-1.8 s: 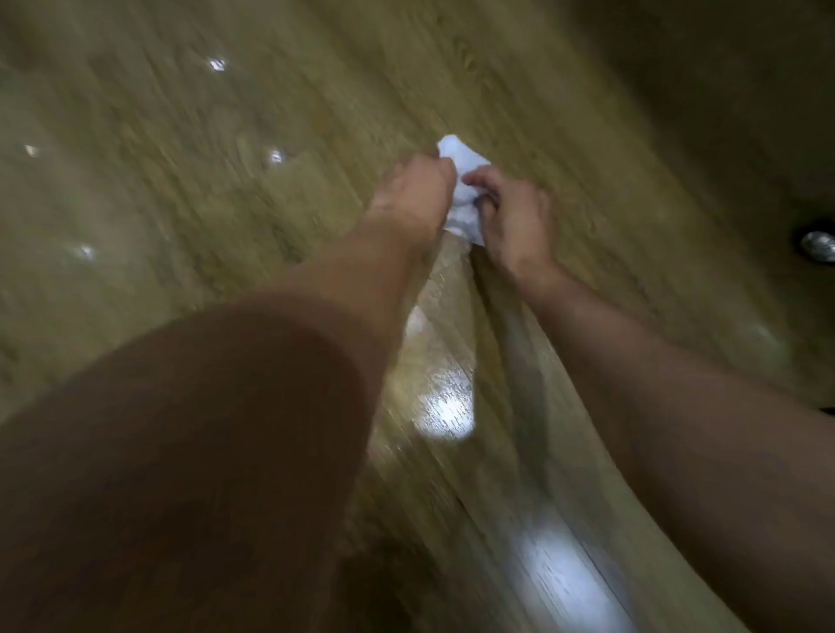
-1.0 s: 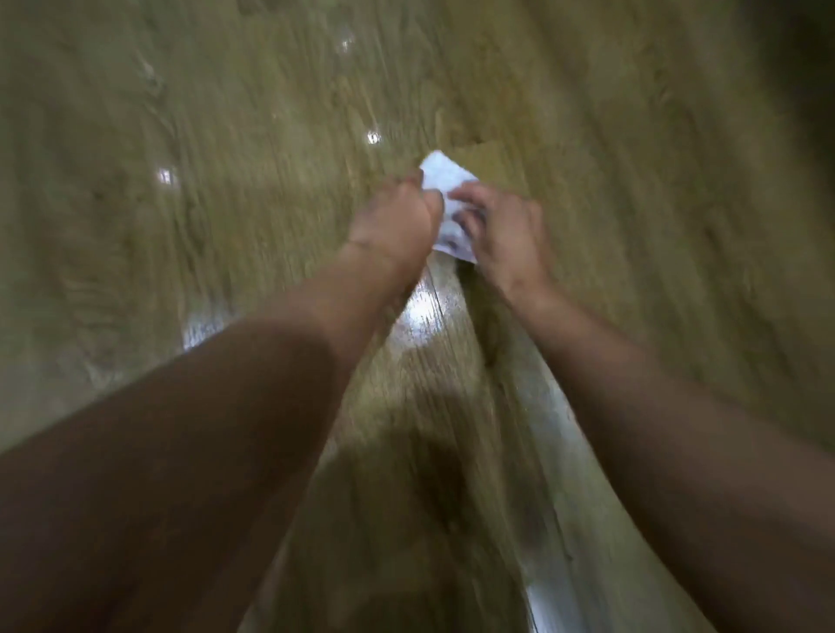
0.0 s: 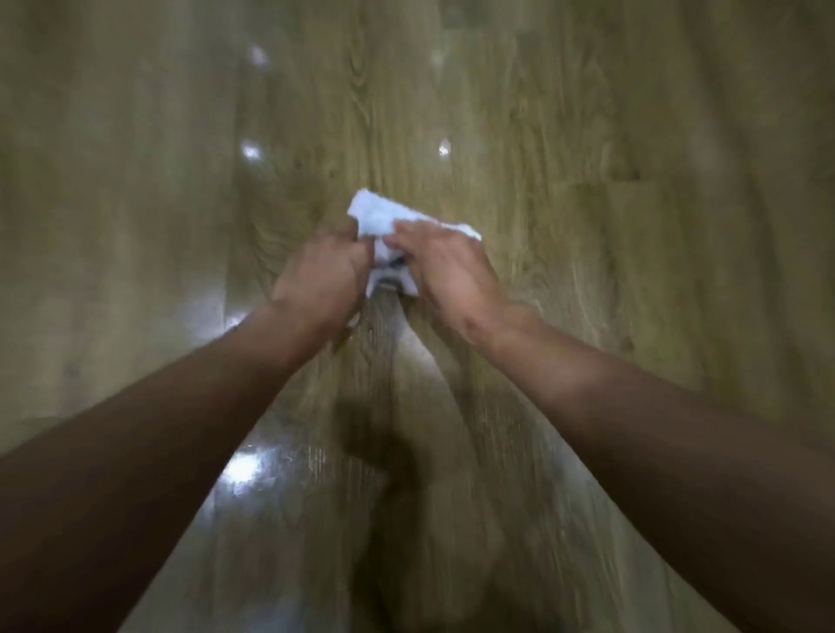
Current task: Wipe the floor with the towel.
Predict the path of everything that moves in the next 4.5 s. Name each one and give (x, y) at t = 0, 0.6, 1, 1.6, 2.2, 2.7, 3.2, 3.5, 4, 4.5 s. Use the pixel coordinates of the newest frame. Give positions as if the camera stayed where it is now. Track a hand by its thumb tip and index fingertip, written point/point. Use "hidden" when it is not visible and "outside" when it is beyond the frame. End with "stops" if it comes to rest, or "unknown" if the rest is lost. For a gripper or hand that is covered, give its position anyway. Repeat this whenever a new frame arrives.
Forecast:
white towel: (395, 241) (289, 275) (194, 306) outside outside outside outside outside (35, 228) (98, 187)
left hand: (368, 266)/(376, 239) (261, 312)/(272, 283) (169, 347)/(169, 313) outside outside outside outside outside (17, 262)/(6, 232) (58, 210)/(56, 184)
right hand: (404, 267)/(392, 262) (325, 285)/(296, 268) (225, 308)/(203, 300) (1, 324)/outside outside outside outside (4, 271)/outside (60, 230)/(28, 226) (135, 182)/(97, 171)

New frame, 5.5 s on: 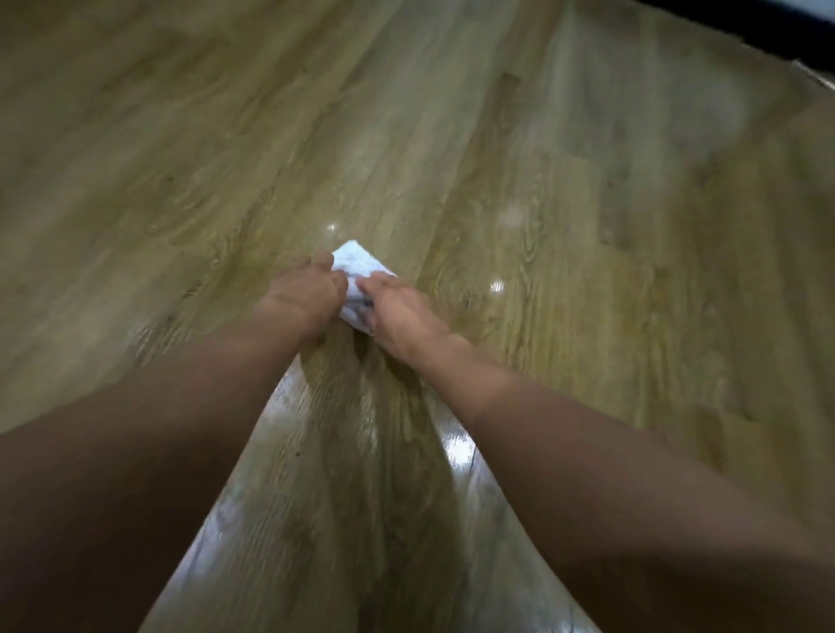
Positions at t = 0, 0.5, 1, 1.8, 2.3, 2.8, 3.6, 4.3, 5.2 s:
white towel: (357, 283) (362, 281) (347, 249) (332, 195) (329, 230) (316, 204) (356, 201) (440, 221) (449, 227)
left hand: (329, 304)/(339, 273) (325, 327)/(349, 289) (317, 259)/(322, 247) (305, 191)/(302, 191) unknown
right hand: (367, 311)/(361, 289) (349, 310)/(340, 281) (333, 262)/(320, 242) (329, 205)/(316, 193) (334, 239)/(323, 227) (320, 214)/(304, 194) (368, 217)/(359, 193) (447, 241)/(442, 213) (450, 234)/(443, 215)

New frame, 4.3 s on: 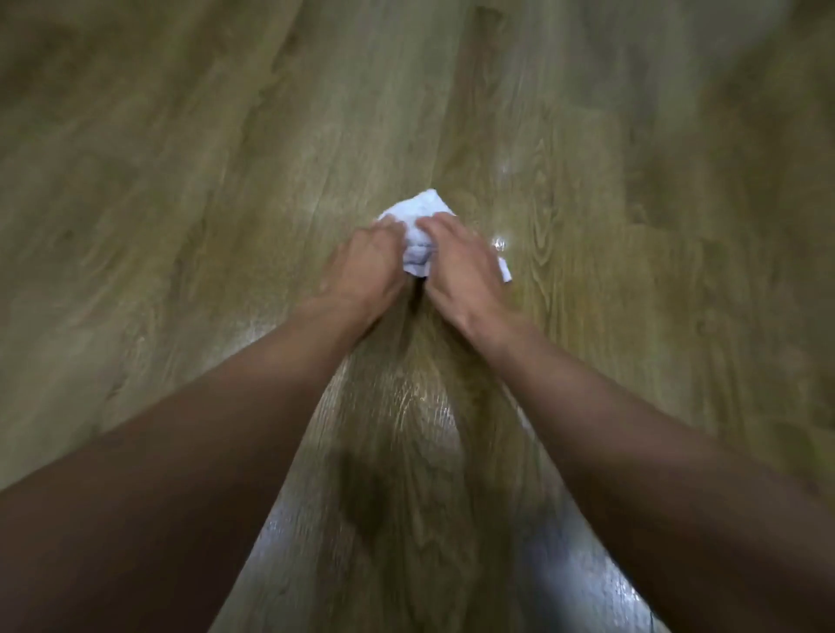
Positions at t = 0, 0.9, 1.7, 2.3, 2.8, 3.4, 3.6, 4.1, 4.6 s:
white towel: (423, 234) (436, 239) (524, 270) (554, 324) (553, 318) (627, 310) (614, 294) (659, 329) (758, 386)
left hand: (403, 239)/(403, 232) (418, 261)/(403, 240) (497, 278)/(488, 268) (507, 316)/(531, 281) (518, 315)/(523, 292) (562, 326)/(593, 288) (564, 295)/(560, 278) (586, 314)/(571, 306) (678, 339)/(672, 352)
right hand: (435, 261)/(424, 223) (438, 249)/(426, 223) (539, 283)/(529, 255) (560, 352)/(559, 318) (543, 338)/(540, 298) (638, 322)/(628, 290) (601, 317)/(599, 278) (674, 352)/(668, 316) (780, 409)/(772, 369)

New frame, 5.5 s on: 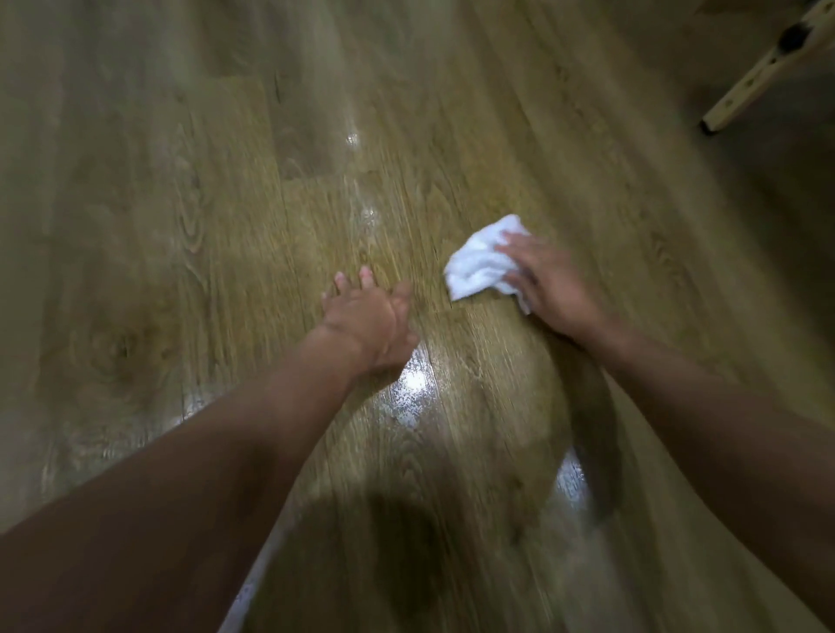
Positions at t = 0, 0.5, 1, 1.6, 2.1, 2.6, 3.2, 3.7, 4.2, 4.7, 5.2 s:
white towel: (491, 261) (541, 255) (580, 248) (504, 267) (426, 238) (310, 159) (277, 111) (356, 290) (355, 243) (437, 248) (572, 235)
left hand: (415, 327)/(397, 284) (426, 325)/(398, 286) (423, 316)/(395, 300) (445, 291)/(422, 305) (427, 172)/(413, 177) (381, 26)/(361, 9) outside (263, 312)/(224, 319) (273, 260)/(266, 254) (382, 262)/(396, 255) (349, 311)/(352, 291)
right hand: (510, 273)/(502, 245) (559, 267)/(552, 239) (592, 254)/(591, 235) (512, 266)/(512, 258) (465, 220)/(475, 216) (351, 176)/(379, 157) outside (486, 277)/(477, 283) (452, 273)/(465, 259) (415, 230)/(434, 213) (532, 224)/(545, 213)

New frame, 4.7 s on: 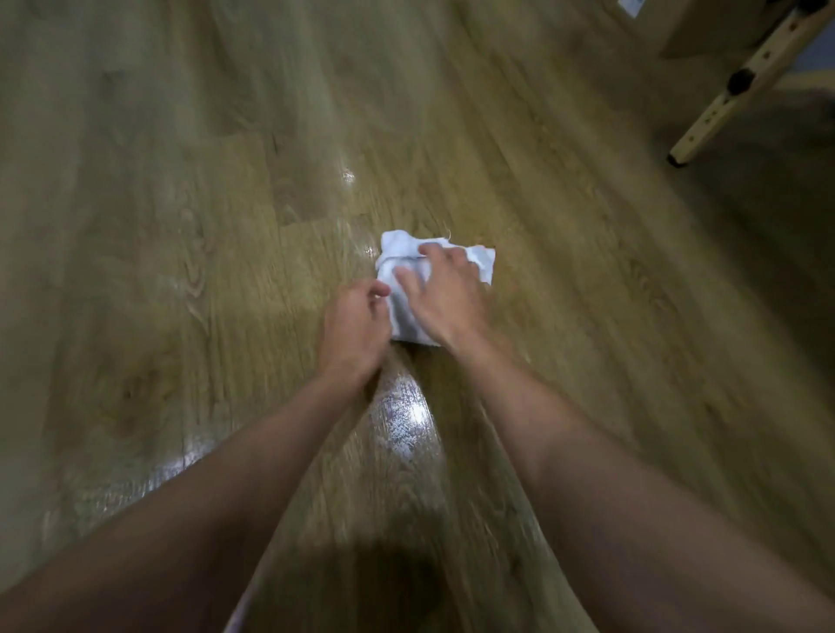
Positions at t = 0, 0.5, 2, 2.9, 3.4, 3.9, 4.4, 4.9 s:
white towel: (425, 283) (553, 265) (293, 288) outside outside outside outside outside
left hand: (374, 298)/(387, 291) (344, 346)/(347, 327) (70, 420)/(91, 400) outside outside outside outside outside
right hand: (403, 267)/(422, 251) (515, 256)/(527, 246) (259, 296)/(287, 262) outside outside outside outside outside

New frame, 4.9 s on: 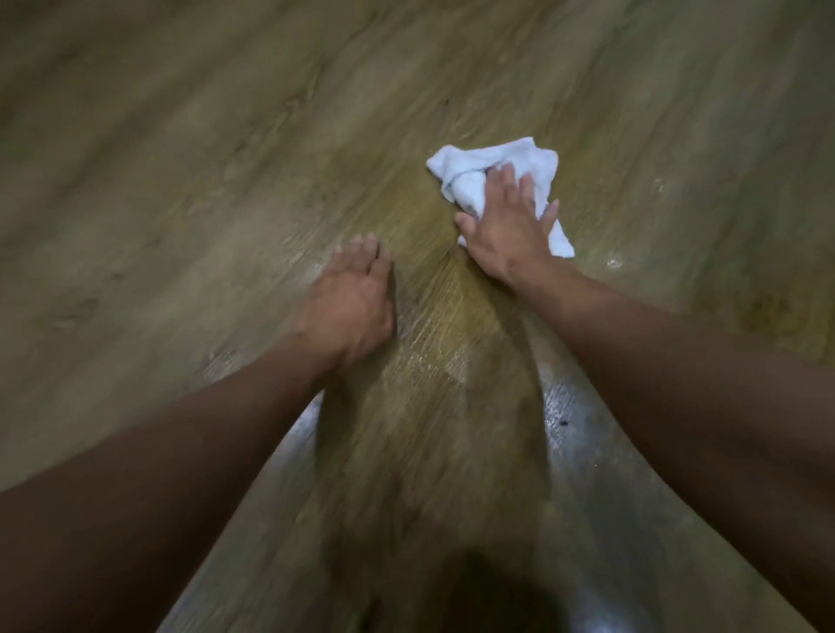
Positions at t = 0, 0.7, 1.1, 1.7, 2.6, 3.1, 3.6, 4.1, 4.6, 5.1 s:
white towel: (502, 193) (460, 317) (468, 335) (553, 440) (744, 565) outside outside outside outside outside
left hand: (384, 298)/(385, 244) (385, 311)/(386, 264) (381, 313)/(389, 271) (417, 342)/(438, 300) (617, 482)/(634, 463) (636, 509)/(670, 481) (667, 507)/(680, 487) (733, 579)/(771, 552) (723, 587)/(741, 555) (797, 629)/(804, 581)
right hand: (465, 209)/(492, 168) (456, 366)/(450, 307) (448, 384)/(440, 323) (549, 492)/(544, 426) (717, 603)/(737, 535) (804, 596)/outside (834, 605)/outside outside outside outside

